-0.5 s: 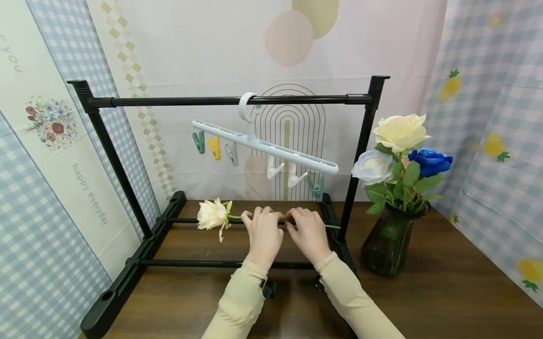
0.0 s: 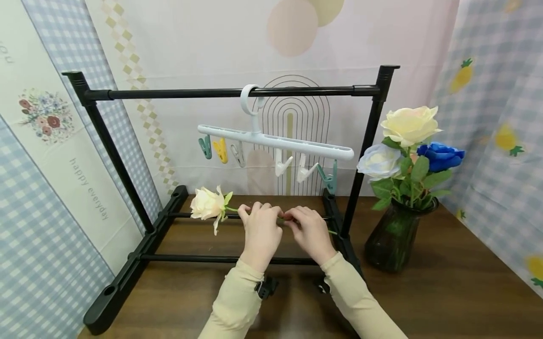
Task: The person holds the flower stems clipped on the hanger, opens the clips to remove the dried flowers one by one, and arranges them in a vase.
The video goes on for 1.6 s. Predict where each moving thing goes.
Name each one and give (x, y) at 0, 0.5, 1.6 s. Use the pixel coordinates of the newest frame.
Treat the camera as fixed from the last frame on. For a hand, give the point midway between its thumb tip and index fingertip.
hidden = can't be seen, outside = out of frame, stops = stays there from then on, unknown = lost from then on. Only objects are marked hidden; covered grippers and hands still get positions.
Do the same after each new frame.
peach rose with green stem: (216, 205) (228, 188) (395, 93)
left hand: (279, 219) (300, 219) (335, 251)
right hand: (286, 220) (295, 214) (392, 187)

